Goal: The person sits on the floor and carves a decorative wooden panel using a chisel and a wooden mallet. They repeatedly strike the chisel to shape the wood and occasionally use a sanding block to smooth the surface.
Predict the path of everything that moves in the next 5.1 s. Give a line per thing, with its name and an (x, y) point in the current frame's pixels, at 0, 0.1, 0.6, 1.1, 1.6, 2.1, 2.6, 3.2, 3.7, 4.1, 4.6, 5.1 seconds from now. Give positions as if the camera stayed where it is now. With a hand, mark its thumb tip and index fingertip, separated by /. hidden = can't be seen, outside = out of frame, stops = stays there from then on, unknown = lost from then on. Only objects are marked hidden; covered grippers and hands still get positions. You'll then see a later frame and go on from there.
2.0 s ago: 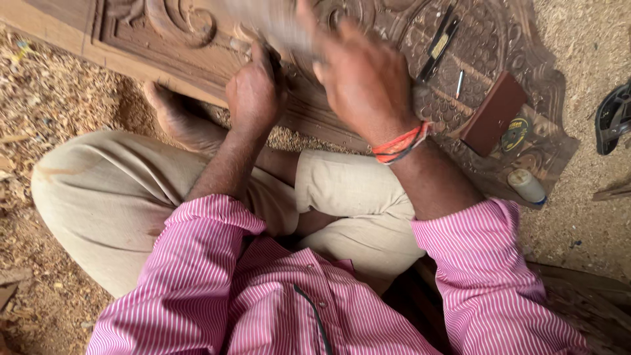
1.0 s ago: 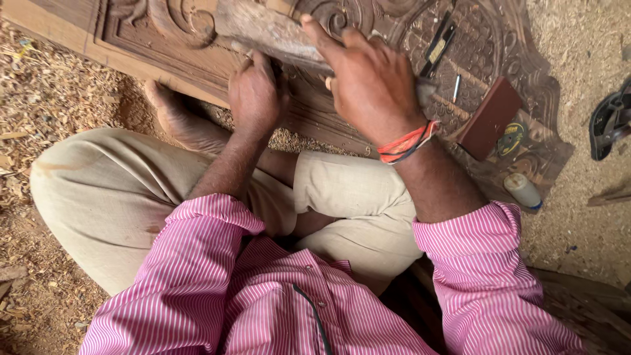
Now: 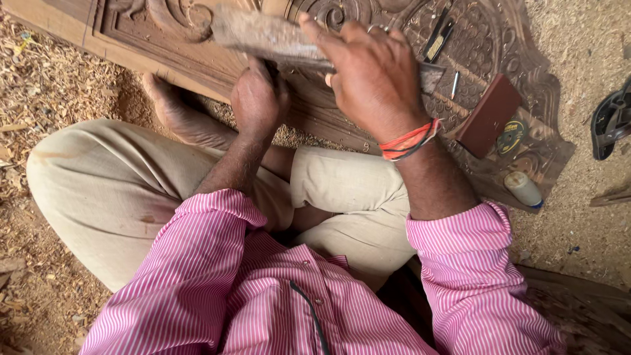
flat wooden mallet: (317, 51) (302, 33) (307, 51) (394, 85) (399, 97) (393, 100) (394, 97) (386, 95) (310, 72) (294, 75) (275, 78) (291, 68)
thin metal chisel: (270, 67) (263, 60) (265, 73) (198, 30) outside (251, 25) (312, 36) (249, 88) (246, 95) hidden hidden hidden
left hand: (278, 75)/(260, 56) (279, 78)/(256, 57) (278, 81)/(256, 69) (215, 31)/(204, 26) outside (265, 33)/(258, 21) (303, 36)/(303, 30) (252, 76)/(249, 61) (261, 84)/(261, 73) (268, 86)/(255, 75) (270, 84)/(257, 74) (268, 76)/(262, 72)
right hand: (328, 74)/(306, 10) (322, 73)/(303, 6) (325, 61)/(285, 16) (380, 117)/(376, 100) (392, 109)/(384, 108) (388, 106)/(381, 108) (389, 105)/(379, 105) (376, 108)/(371, 107) (345, 113)/(358, 57) (322, 65)/(276, 52) (307, 65)/(258, 51) (316, 60)/(270, 41)

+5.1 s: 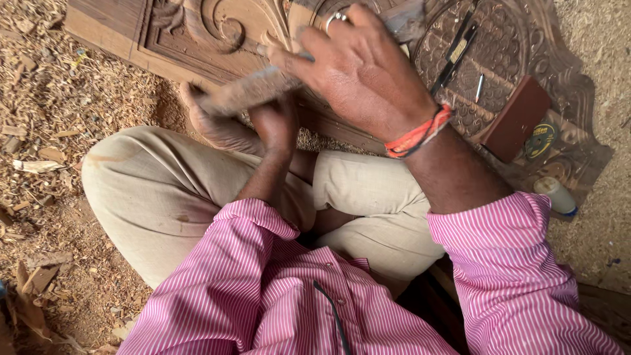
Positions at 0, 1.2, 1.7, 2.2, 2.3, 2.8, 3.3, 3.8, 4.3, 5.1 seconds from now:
flat wooden mallet: (294, 73) (263, 41) (287, 48) (301, 42) (298, 23) (396, 88) (401, 56) (394, 52) (391, 54) (398, 69)
thin metal chisel: hidden (260, 70) (266, 75) (265, 66) (245, 41) (224, 38) (233, 68) stops
left hand: (281, 83)/(276, 80) (280, 74)/(270, 80) (276, 72)/(266, 68) (276, 66)/(267, 57) (269, 47)/(263, 41) (240, 43)/(218, 11) (238, 71)/(224, 54) (267, 94)/(272, 66) (274, 91)/(267, 65) (327, 193)/(322, 183)
right hand: (317, 64)/(274, 49) (318, 46)/(256, 17) (325, 45)/(269, 18) (321, 55)/(281, 5) (330, 59)/outside (380, 102)/(381, 102) (368, 97)/(409, 67) (360, 105)/(401, 80) (359, 106)/(397, 81) (362, 120)/(395, 96)

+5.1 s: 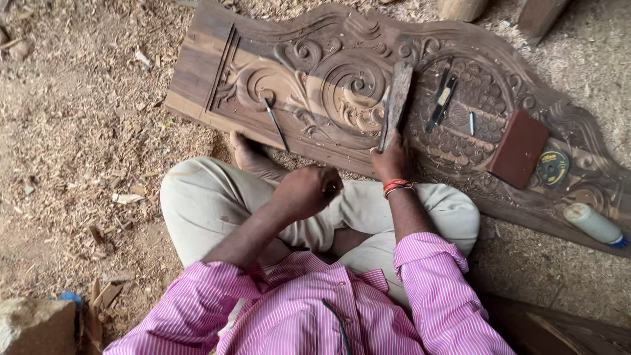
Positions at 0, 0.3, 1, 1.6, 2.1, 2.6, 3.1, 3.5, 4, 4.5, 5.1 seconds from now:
flat wooden mallet: (396, 106) (394, 101) (392, 103) (395, 107) (389, 106) (374, 105) (393, 105) (393, 100) (373, 97) (360, 97) (360, 96)
thin metal chisel: (275, 124) (275, 124) (283, 105) (333, 112) (337, 109) (340, 105) (340, 98) (337, 99) (333, 97) (324, 100) (312, 103)
left hand: (336, 188)/(333, 182) (319, 157)/(310, 159) (289, 110)/(281, 110) (332, 110)/(343, 108) (333, 110)/(337, 109) (335, 108)/(339, 107) (333, 104)/(336, 104) (333, 106)/(334, 103) (332, 104)/(330, 103) (321, 107)/(323, 100) (314, 104)/(310, 101)
right hand: (373, 148)/(397, 127) (371, 146)/(392, 127) (371, 143)/(403, 123) (391, 112)/(388, 120) (376, 126)/(382, 113) (367, 127)/(385, 95) (376, 115)/(400, 92) (377, 116)/(401, 88) (375, 123)/(391, 89) (373, 123)/(382, 88) (373, 124)/(380, 84)

